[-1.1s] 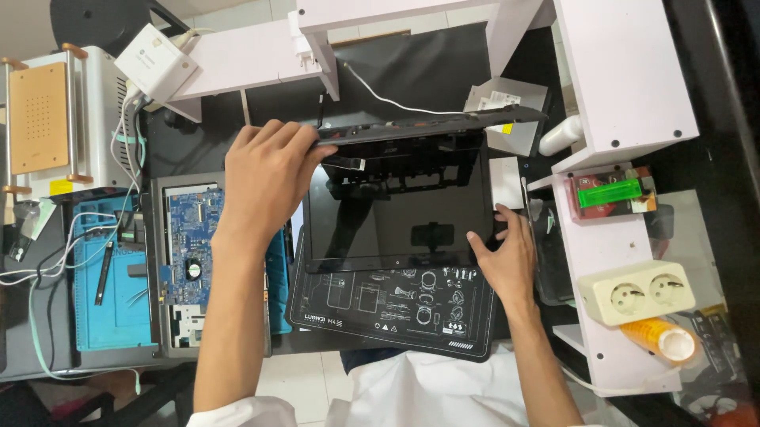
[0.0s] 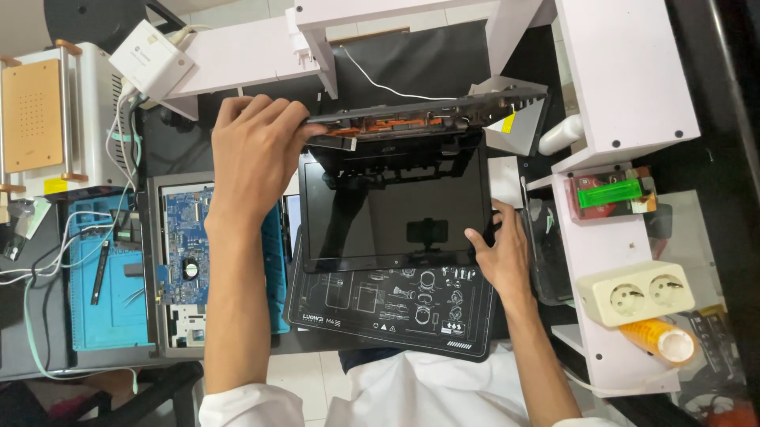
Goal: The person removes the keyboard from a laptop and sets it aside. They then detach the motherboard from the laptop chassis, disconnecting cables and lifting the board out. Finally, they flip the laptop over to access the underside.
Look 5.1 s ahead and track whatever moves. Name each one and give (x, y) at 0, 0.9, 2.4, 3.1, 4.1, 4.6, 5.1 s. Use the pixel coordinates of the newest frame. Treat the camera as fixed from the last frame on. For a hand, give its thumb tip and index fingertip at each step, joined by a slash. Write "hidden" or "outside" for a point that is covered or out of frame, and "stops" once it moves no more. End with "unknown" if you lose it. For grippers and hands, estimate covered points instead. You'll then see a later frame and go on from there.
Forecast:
black laptop chassis with attached screen: (398, 176) (398, 188) (371, 178) (358, 153) (384, 221) stops
left hand: (325, 123)/(298, 128) (338, 249)/(338, 228) (361, 264)/(369, 247) (237, 305)/(234, 285) (360, 303)/(364, 310) (365, 299)/(373, 333) (355, 284)/(354, 288)
right hand: (467, 233)/(492, 201) (482, 231)/(490, 212) (404, 277)/(407, 244) (452, 226)/(453, 220) (374, 156)/(374, 133) (339, 148)/(345, 128) (329, 155)/(334, 140)

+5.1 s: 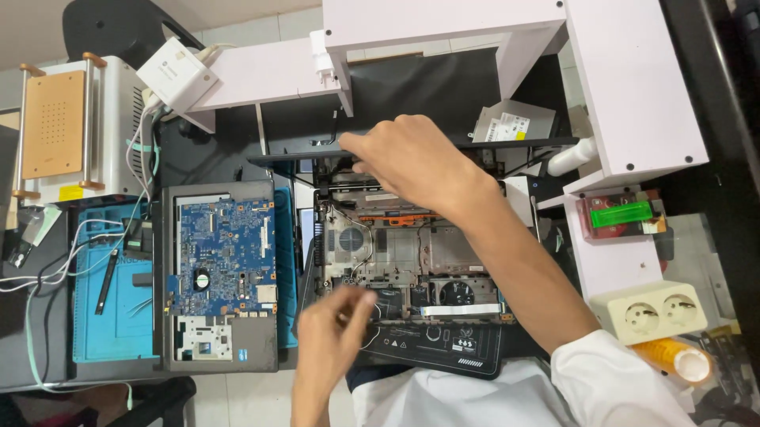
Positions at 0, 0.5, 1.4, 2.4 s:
black laptop chassis with attached screen: (406, 228) (417, 220) (415, 209) (413, 215)
left hand: (372, 295)/(369, 299) (395, 134)/(386, 120) (401, 111)/(385, 102) (403, 144)/(383, 129)
right hand: (355, 168)/(361, 154) (507, 196)/(535, 180) (463, 222)/(485, 195) (464, 219)/(490, 191)

